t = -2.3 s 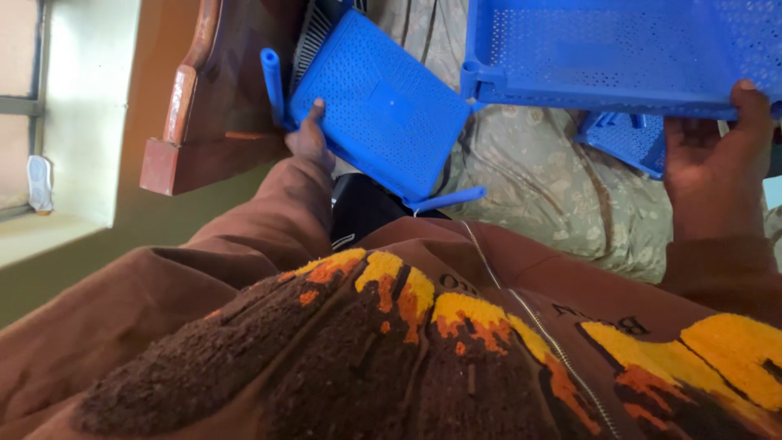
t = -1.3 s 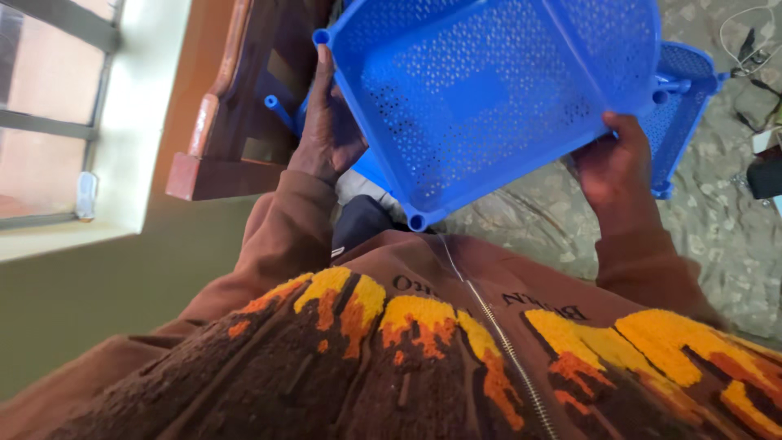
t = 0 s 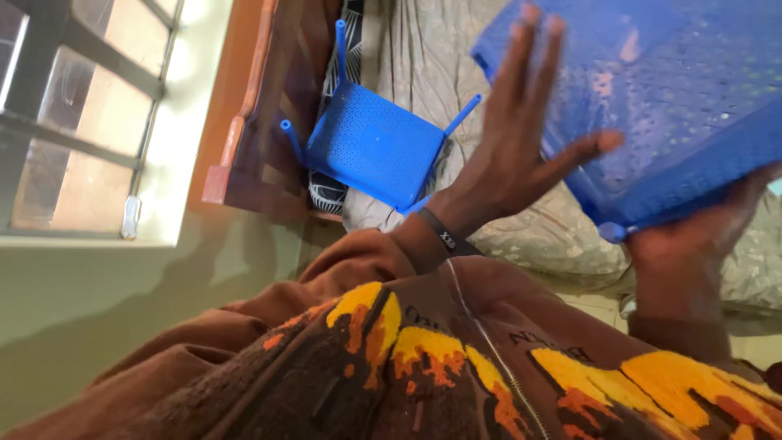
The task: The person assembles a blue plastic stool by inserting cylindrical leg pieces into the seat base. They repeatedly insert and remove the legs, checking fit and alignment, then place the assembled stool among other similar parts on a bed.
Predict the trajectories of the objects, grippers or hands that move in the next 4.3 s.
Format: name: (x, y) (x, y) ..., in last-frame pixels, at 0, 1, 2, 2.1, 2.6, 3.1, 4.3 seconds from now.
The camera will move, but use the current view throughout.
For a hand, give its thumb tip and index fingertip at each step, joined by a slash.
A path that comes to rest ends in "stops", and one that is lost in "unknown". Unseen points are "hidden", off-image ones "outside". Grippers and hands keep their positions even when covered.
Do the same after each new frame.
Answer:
blue perforated plastic basket with legs: (376, 144) (376, 144) (376, 144) (376, 144) (376, 144) (418, 152) (510, 92)
blue perforated plastic basket without legs: (648, 104) (589, 97) (612, 119) stops
left hand: (597, 164)/(542, 54) (605, 223)/(585, 185) (578, 214)/(567, 188) (563, 205)/(553, 185) (434, 175)/(430, 177) (414, 210)/(413, 210) (494, 121)/(476, 78)
right hand: outside/(716, 107) (550, 157)/(551, 150) (537, 187)/(540, 181) (527, 193)/(530, 189) (461, 188)/(456, 196) (456, 182)/(447, 186) (611, 132)/(567, 138)

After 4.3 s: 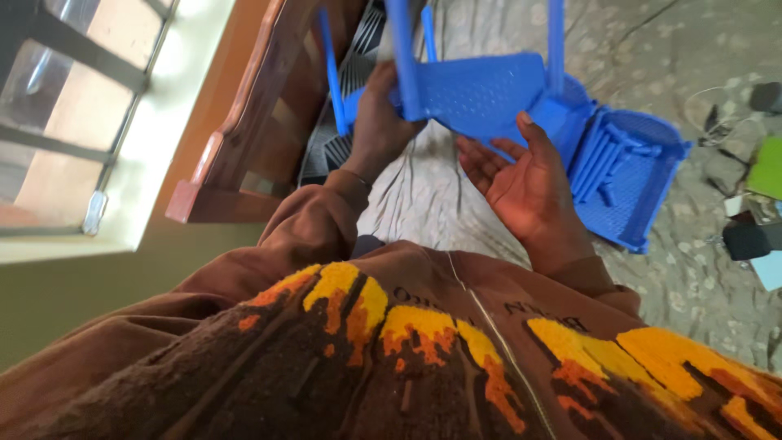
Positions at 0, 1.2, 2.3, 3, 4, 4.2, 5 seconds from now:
blue perforated plastic basket with legs: (458, 95) (507, 75) (533, 94) (494, 102) (391, 113) (387, 140) (355, 119)
blue cylindrical plastic leg: hidden hidden (709, 32) (653, 3) outside outside outside
left hand: (425, 110)/(407, 65) (380, 67)/(379, 65) (448, 119)/(457, 111) (394, 37)/(408, 55) (391, 79)/(414, 66) (353, 76)/(385, 64) (368, 53)/(402, 68)
right hand: (524, 121)/(495, 132) (578, 158)/(578, 150) (515, 142)/(524, 115) (612, 162)/(630, 132) (411, 138)/(452, 44) (438, 45)/outside outside/(515, 16)

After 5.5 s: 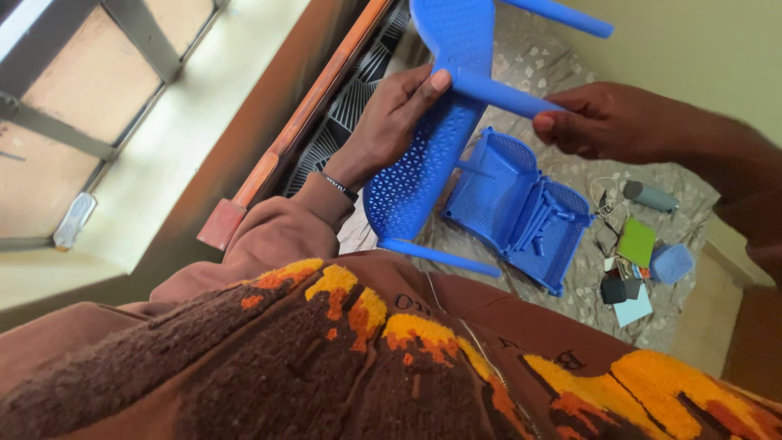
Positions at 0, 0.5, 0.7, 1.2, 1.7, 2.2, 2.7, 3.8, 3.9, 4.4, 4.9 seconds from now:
blue cylindrical plastic leg: (538, 110) (544, 134) (546, 135) (534, 127) (530, 134) (534, 127) (532, 130) (531, 127) (537, 139) (525, 136) (556, 85)
left hand: (444, 77)/(448, 97) (442, 88)/(440, 106) (442, 86)/(443, 100) (436, 82)/(436, 101) (449, 96)/(421, 106) (448, 87)/(432, 97) (451, 91)/(435, 105) (438, 72)/(437, 91) (436, 76)/(435, 94) (429, 78)/(437, 102) (434, 61)/(447, 75)
right hand: (541, 123)/(549, 142) (538, 114)/(526, 159) (519, 127)/(532, 167) (512, 129)/(522, 154) (505, 131)/(513, 158) (505, 135)/(511, 140) (504, 137)/(520, 143) (492, 136)/(510, 128) (507, 137)/(508, 148) (522, 150)/(532, 153) (594, 70)/(601, 89)

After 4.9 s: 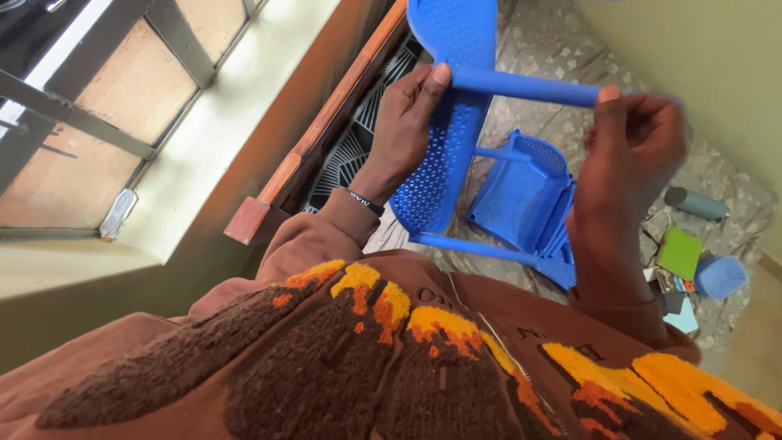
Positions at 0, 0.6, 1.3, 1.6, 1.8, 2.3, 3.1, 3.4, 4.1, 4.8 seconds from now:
blue perforated plastic basket with legs: (450, 122) (480, 124) (474, 129) (457, 127) (458, 126) (462, 128) (426, 127) (424, 124) (409, 120) (408, 126)
blue cylindrical plastic leg: (568, 93) (629, 79) (623, 98) (591, 94) (573, 118) (540, 130) (534, 137) (511, 117) (507, 110) (502, 117)
left hand: (446, 71)/(460, 84) (467, 91)/(487, 100) (463, 89)/(487, 106) (455, 81)/(464, 107) (461, 92)/(465, 106) (470, 99)/(463, 117) (429, 83)/(425, 108) (417, 78)/(420, 109) (403, 76)/(414, 106) (412, 85)/(411, 108)
right hand: (606, 78)/(614, 97) (691, 18)/(665, 92) (676, 24)/(633, 78) (629, 54)/(576, 80) (598, 102)/(570, 145) (530, 126)/(541, 160) (497, 114)/(495, 151) (481, 119)/(498, 135) (483, 118)/(495, 129) (477, 128)/(477, 133)

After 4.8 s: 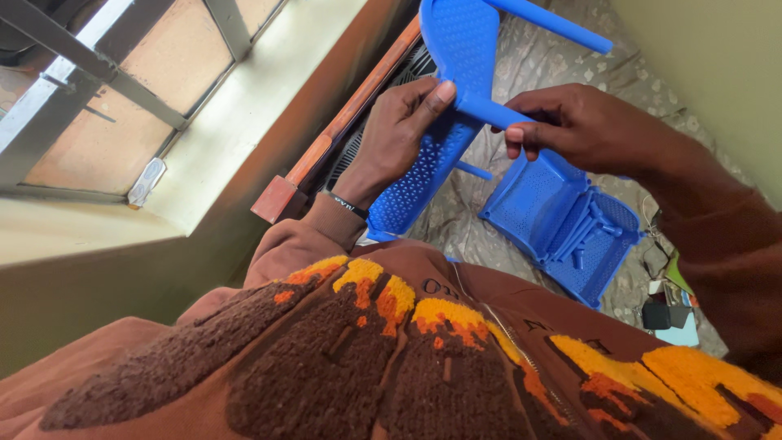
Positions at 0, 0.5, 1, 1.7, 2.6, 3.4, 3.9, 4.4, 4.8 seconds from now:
blue perforated plastic basket with legs: (440, 128) (447, 134) (449, 133) (452, 131) (458, 133) (451, 137) stops
blue cylindrical plastic leg: (535, 128) (547, 142) (505, 118) (555, 132) (549, 132) (579, 146) (600, 173) (557, 158) (573, 156)
left hand: (449, 88)/(444, 111) (458, 96)/(449, 112) (458, 96)/(443, 119) (459, 93)/(453, 112) (466, 98)/(448, 119) (463, 104)/(446, 125) (463, 111)/(447, 131) (463, 114)/(441, 131) (457, 104)/(451, 123)
right hand: (509, 136)/(507, 142) (501, 129)/(502, 151) (493, 119)/(504, 144) (509, 117)/(506, 148) (509, 135)/(515, 161) (504, 151)/(513, 169) (515, 140)/(495, 170) (506, 154)/(500, 161) (493, 163)/(507, 167)

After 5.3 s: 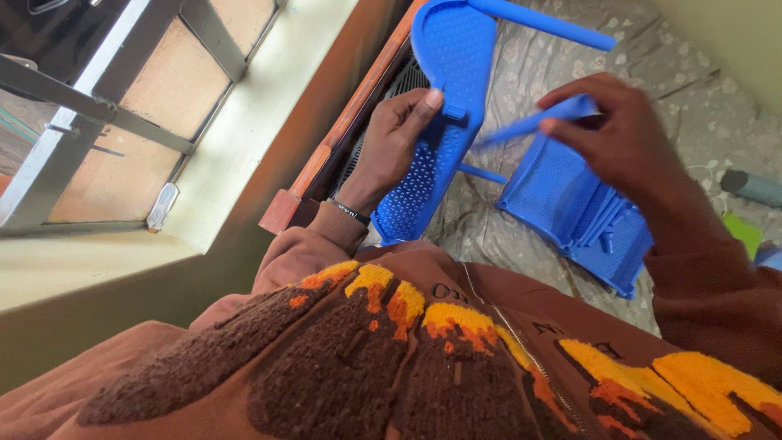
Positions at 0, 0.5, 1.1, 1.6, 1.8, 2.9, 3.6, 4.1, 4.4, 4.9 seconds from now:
blue perforated plastic basket with legs: (437, 128) (439, 127) (466, 137) (482, 150) (484, 153) (504, 141) (500, 143) (485, 152) (497, 149) (503, 125)
blue cylindrical plastic leg: (538, 122) (645, 176) (605, 196) (593, 178) (586, 163) (586, 163) (586, 163) (586, 163) hidden hidden
left hand: (436, 95)/(443, 117) (436, 96)/(438, 121) (460, 103)/(459, 115) (465, 105)/(463, 114) (465, 110)/(462, 114) (506, 150)/(494, 169) (493, 79)/(520, 103) (475, 55)/(489, 91) (493, 53)/(482, 99) (531, 80)/(517, 118)
right hand: (546, 129)/(546, 114) (635, 172)/(648, 171) (573, 224)/(572, 220) (558, 199)/(550, 201) (556, 193)/(547, 197) (540, 109)/(534, 109) (507, 168)/(519, 129) (514, 165)/(524, 138) (602, 96)/(593, 101) (632, 54)/(628, 76)

